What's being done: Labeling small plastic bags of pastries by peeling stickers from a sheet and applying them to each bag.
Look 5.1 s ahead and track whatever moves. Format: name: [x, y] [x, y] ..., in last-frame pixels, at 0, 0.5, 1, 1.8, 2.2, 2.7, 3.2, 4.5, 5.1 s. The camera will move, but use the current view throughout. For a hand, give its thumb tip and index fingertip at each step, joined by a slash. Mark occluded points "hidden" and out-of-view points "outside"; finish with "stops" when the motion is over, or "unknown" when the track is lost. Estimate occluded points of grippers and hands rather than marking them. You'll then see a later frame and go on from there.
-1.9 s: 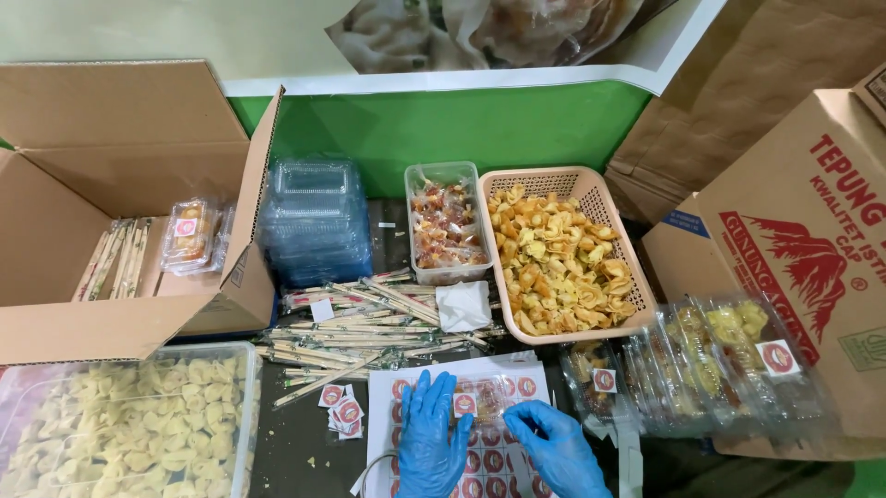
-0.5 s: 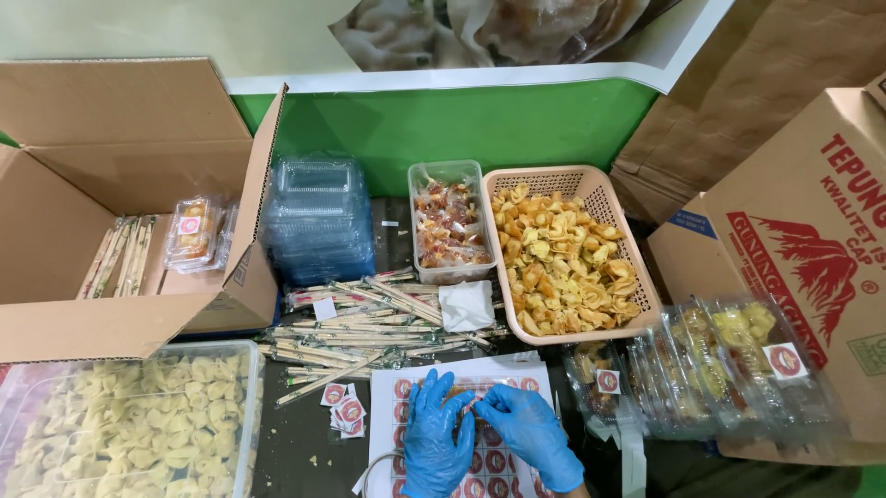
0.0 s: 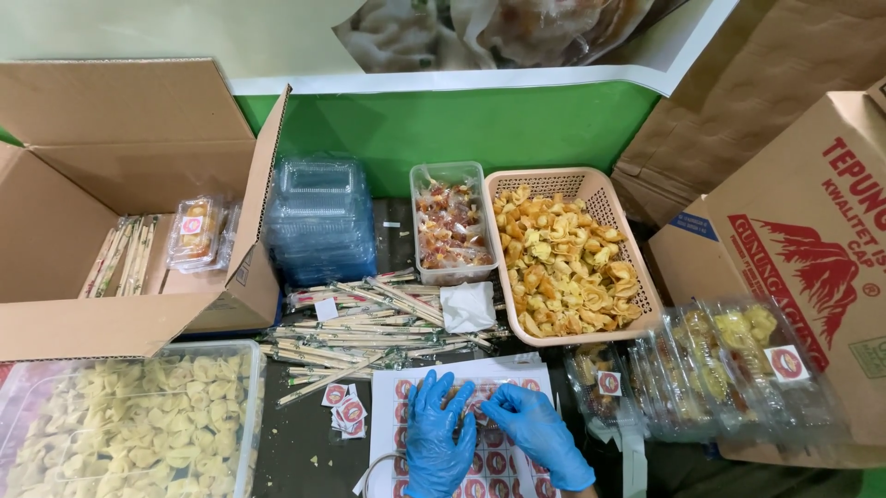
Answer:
clear clamshell pack of pastries: [475, 398] [470, 401] [469, 401] [467, 399] [467, 399] [472, 404] [472, 409] [615, 384] [610, 398]
white sticker with red round logo: [471, 407] [470, 404] [470, 405] hidden hidden [479, 406] [475, 407] [624, 389] [621, 411]
left hand: [468, 414]/[468, 381] [473, 414]/[466, 380] [473, 413]/[469, 387] [475, 412]/[470, 397] [475, 408]/[471, 394] [477, 408]/[470, 396] [471, 406]/[461, 388] [446, 431]/[442, 410] [457, 432]/[455, 411]
right hand: [484, 403]/[495, 419] [477, 397]/[491, 411] [476, 404]/[485, 411] [470, 400]/[491, 411] [475, 396]/[484, 410] [491, 392]/[510, 403] [504, 387]/[504, 397] [655, 428]/[652, 431] [647, 459]/[668, 479]

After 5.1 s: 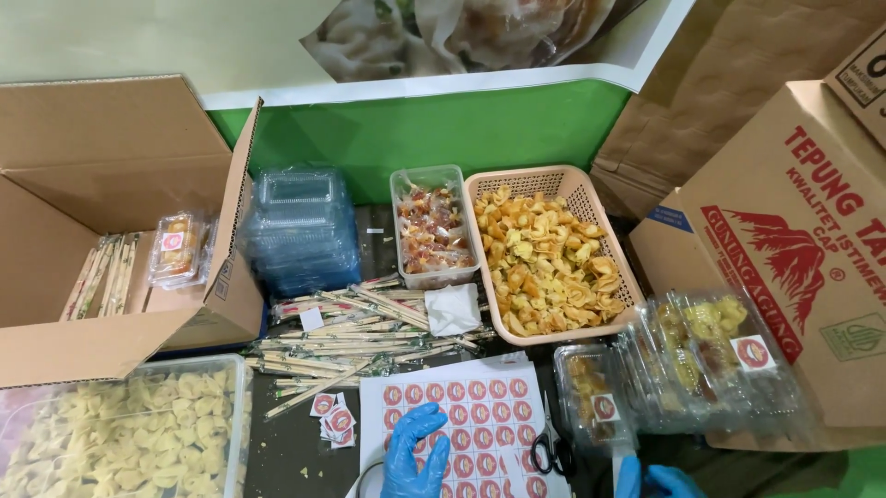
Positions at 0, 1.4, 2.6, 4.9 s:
left hand: [442, 437]/[439, 416] [628, 458]/[601, 367] [571, 410]/[545, 371] [330, 209]/[337, 212]
right hand: [629, 454]/[651, 473] [679, 390]/[733, 405] [688, 386]/[704, 377] unknown

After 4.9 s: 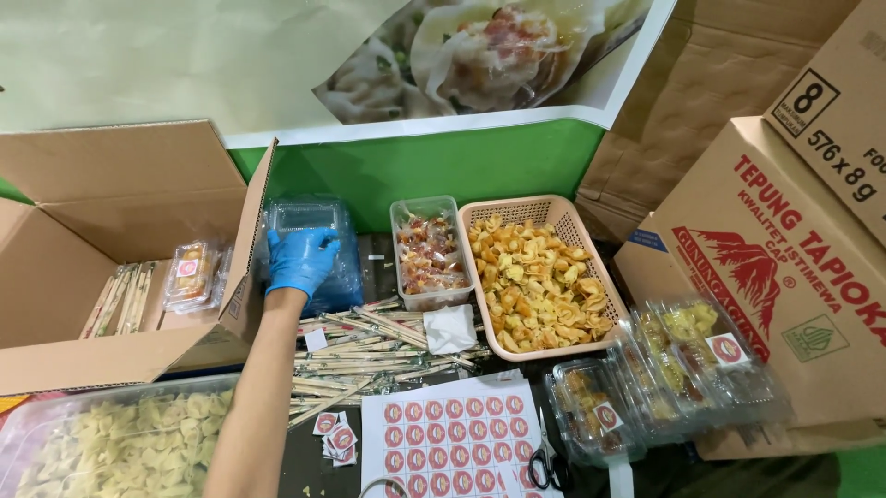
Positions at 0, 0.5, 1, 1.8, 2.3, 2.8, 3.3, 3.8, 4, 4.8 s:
clear hinged plastic container: [305, 228] [305, 224] [402, 284] [465, 425] [471, 423] [464, 425] [465, 423] [465, 423] [465, 424] [459, 418]
golden fried pastry: hidden hidden hidden hidden hidden hidden hidden hidden [513, 320] [451, 439]
left hand: [335, 240]/[341, 243] [315, 214]/[340, 188] [434, 330]/[452, 333] [437, 446]/[391, 411] [430, 422]/[449, 412] [435, 421]/[452, 412] [435, 422]/[452, 410] [436, 423]/[451, 409] [436, 422]/[450, 409] [424, 411]/[447, 401]

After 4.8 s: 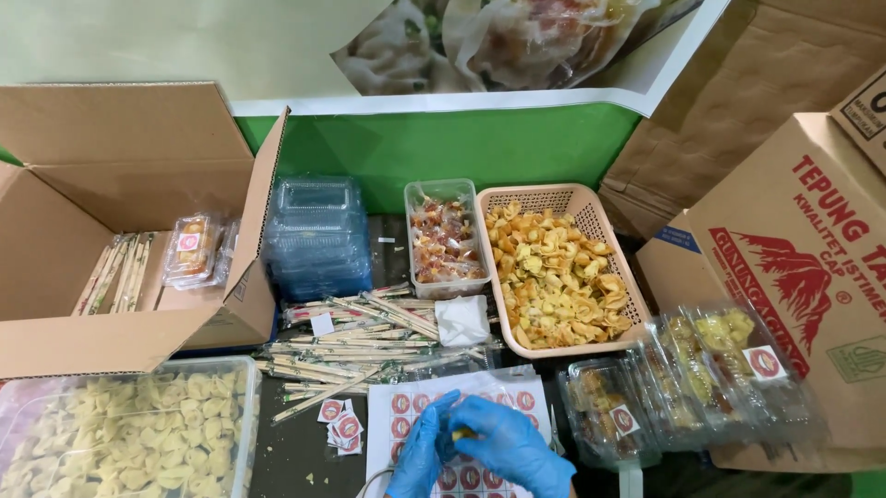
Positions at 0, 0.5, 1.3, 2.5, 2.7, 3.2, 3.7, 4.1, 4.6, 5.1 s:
golden fried pastry: hidden hidden [521, 320] [461, 430] [471, 423] stops
right hand: [459, 445]/[453, 433] [479, 378]/[477, 371] [513, 324]/[513, 307] [473, 389]/[466, 383] [525, 313]/[527, 293] [513, 321]/[522, 295] [507, 319]/[520, 285] [507, 319]/[521, 283] [517, 324]/[521, 284] [512, 319]/[510, 293]

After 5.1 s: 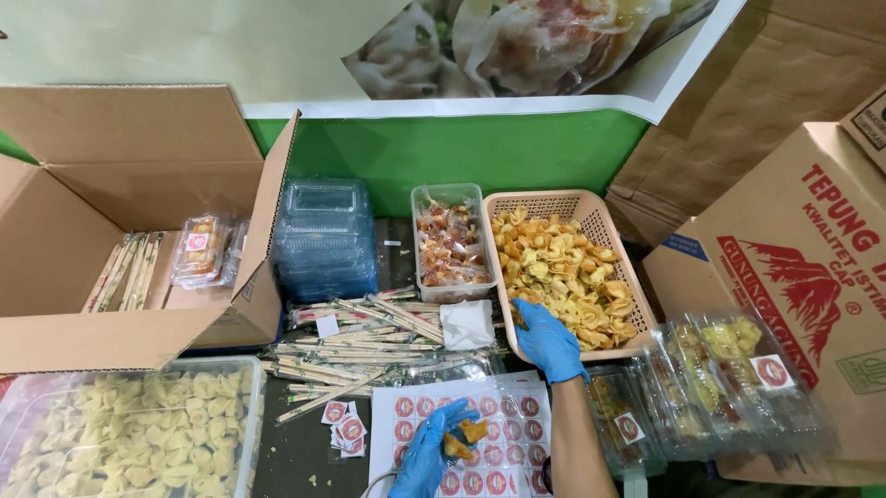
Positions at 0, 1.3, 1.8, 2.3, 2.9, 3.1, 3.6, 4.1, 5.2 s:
small handful of fried pastries: hidden hidden hidden hidden hidden hidden [539, 300] [553, 298] [493, 418]
right hand: [517, 325]/[515, 298] [513, 319]/[520, 301] [513, 318]/[522, 313] [514, 319]/[523, 314] [525, 313]/[536, 306] [523, 311]/[536, 305] [530, 306]/[545, 297] [543, 299]/[547, 283] [480, 424]/[479, 413]

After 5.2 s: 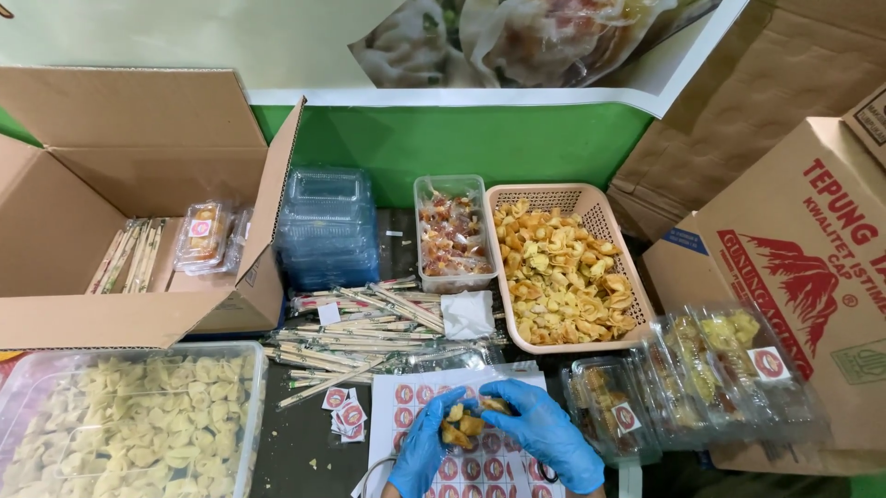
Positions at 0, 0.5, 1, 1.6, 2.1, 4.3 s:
small handful of fried pastries: [491, 405] [475, 410] [474, 408] [473, 407] [474, 407] [475, 421]
golden fried pastry: hidden hidden [525, 308] [520, 309] [530, 302] [484, 450]
left hand: [435, 394]/[462, 390] [436, 396]/[462, 391] [435, 395]/[460, 391] [436, 393]/[461, 389] [437, 395]/[461, 388] [407, 410]/[414, 374]
right hand: [479, 410]/[478, 400] [501, 390]/[493, 371] [527, 315]/[524, 297] [518, 318]/[514, 307] [527, 300]/[523, 292] [505, 428]/[509, 407]

